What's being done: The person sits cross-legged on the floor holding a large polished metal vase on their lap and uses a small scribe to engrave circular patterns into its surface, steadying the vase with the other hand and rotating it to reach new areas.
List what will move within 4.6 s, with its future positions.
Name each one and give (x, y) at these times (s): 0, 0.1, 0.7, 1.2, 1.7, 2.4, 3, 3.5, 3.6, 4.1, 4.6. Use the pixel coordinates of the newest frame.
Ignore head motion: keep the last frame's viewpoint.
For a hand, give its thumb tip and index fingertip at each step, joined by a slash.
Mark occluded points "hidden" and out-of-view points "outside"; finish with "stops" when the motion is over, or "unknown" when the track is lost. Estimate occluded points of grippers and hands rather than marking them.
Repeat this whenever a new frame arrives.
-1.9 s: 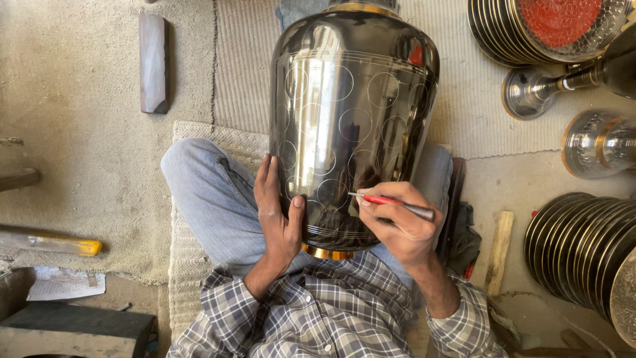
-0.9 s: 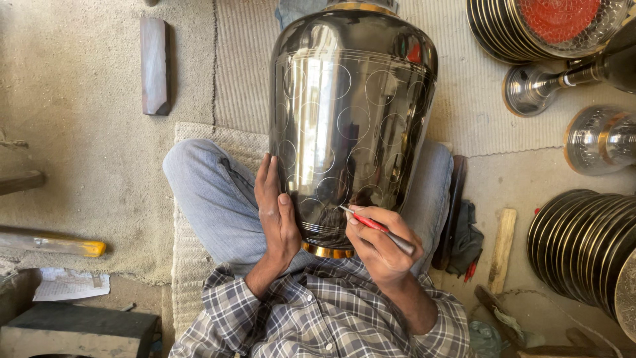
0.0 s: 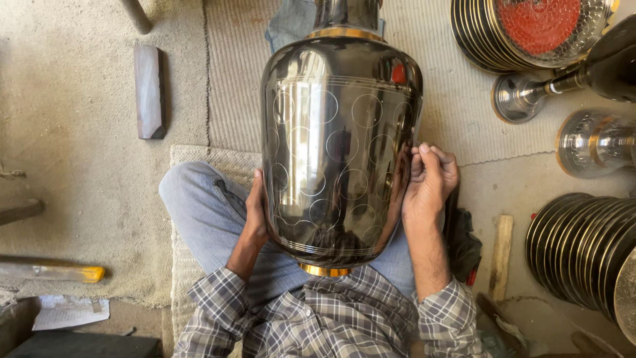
large polished dark metal vase with gold rims: (340, 139) (339, 139) (338, 156) (328, 162) stops
left hand: (257, 155)/(284, 145) (257, 156)/(285, 147) (262, 198)/(256, 169) (279, 237)/(253, 204) stops
right hand: (426, 138)/(437, 140) (427, 138)/(438, 142) (428, 162)/(433, 160) (387, 141)/(395, 144) (386, 133)/(394, 136) (383, 130)/(390, 135) (380, 132)/(389, 138) (378, 135)/(388, 143) (378, 136)/(388, 143) (384, 141)/(393, 149) (423, 134)/(435, 137)

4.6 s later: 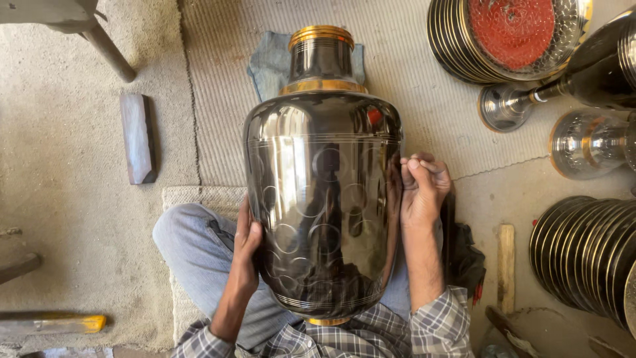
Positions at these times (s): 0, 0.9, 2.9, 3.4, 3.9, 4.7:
red and steel engraving scribe: (400, 164) (404, 158) (388, 153) (387, 154) (382, 160) (390, 157)
left hand: (259, 219)/(251, 187) (260, 231)/(235, 198) unknown
right hand: (412, 153)/(424, 155) (383, 155)/(390, 161) (362, 146)/(369, 153) (359, 145)/(366, 155) (352, 153)/(361, 164) (416, 158)/(429, 161)

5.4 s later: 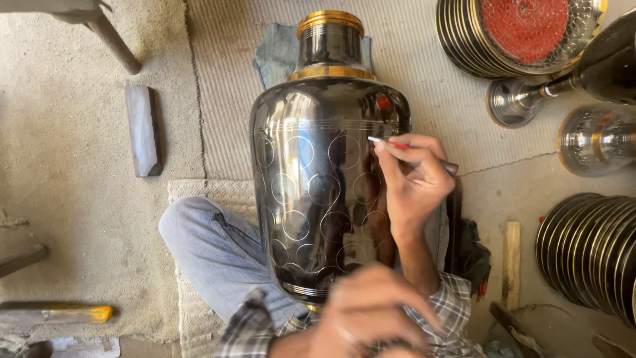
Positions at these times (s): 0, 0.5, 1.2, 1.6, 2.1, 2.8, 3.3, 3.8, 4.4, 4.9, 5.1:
right hand: (383, 145)/(392, 151) (381, 141)/(387, 147) (377, 142)/(383, 146) (377, 140)/(383, 145) (375, 143)/(382, 151) (373, 151)/(382, 159) (375, 152)/(386, 159) (390, 151)/(399, 155) (425, 149)/(435, 152) (396, 148)/(404, 153) (381, 142)/(388, 145)

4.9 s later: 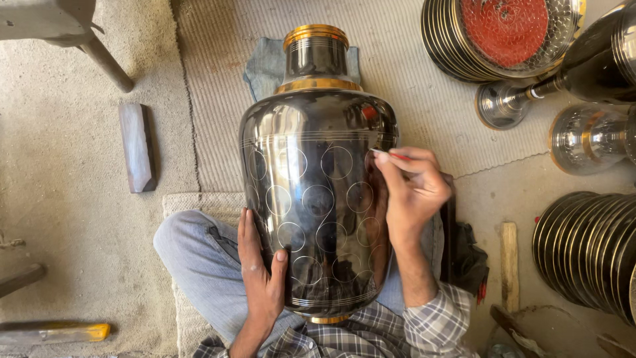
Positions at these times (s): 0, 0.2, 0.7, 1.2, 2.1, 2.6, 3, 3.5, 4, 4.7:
red and steel engraving scribe: (400, 157) (396, 154) (396, 155) (397, 158) (398, 163) (421, 170) (413, 165) (403, 159) (391, 152) (394, 150)
right hand: (386, 155)/(394, 159) (370, 149)/(377, 152) (370, 151)/(376, 155) (369, 151)/(377, 158) (366, 161)/(377, 169) (397, 168)/(407, 167) (412, 170)/(422, 168) (409, 163)/(418, 162) (368, 148)/(374, 150) (371, 147)/(376, 151)

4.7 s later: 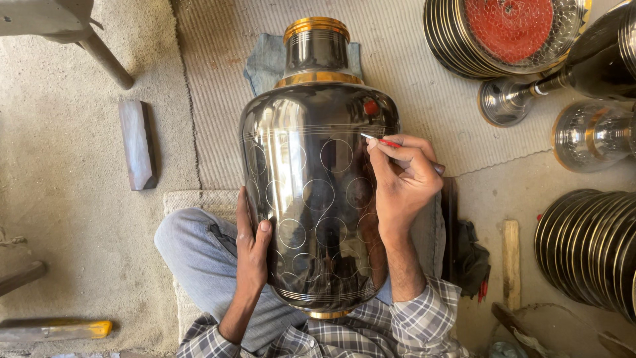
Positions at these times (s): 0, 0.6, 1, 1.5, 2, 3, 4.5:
right hand: (373, 144)/(378, 148) (372, 145)/(377, 151) (370, 146)/(378, 151) (369, 152)/(379, 159) (373, 160)/(383, 166) (416, 145)/(425, 146) (372, 143)/(378, 149)

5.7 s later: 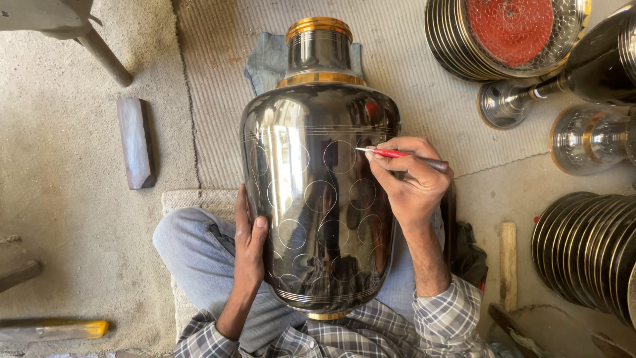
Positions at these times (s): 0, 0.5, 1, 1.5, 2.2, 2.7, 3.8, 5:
red and steel engraving scribe: (400, 155) (410, 156) (431, 171) (418, 165) (397, 149) (397, 150) (399, 155) hidden
left hand: (261, 218)/(242, 186) (257, 210)/(243, 178) (248, 208)/(255, 182) (259, 214)/(243, 188) (258, 215)/(242, 188) (259, 215)/(243, 188) (260, 216)/(245, 189) (260, 211)/(247, 183)
right hand: (369, 154)/(380, 161) (391, 158)/(401, 162) (416, 157)/(427, 157) (404, 158)/(413, 160) (370, 144)/(377, 150) (370, 144)/(376, 149) (368, 154)/(377, 162) (418, 152)/(428, 151)

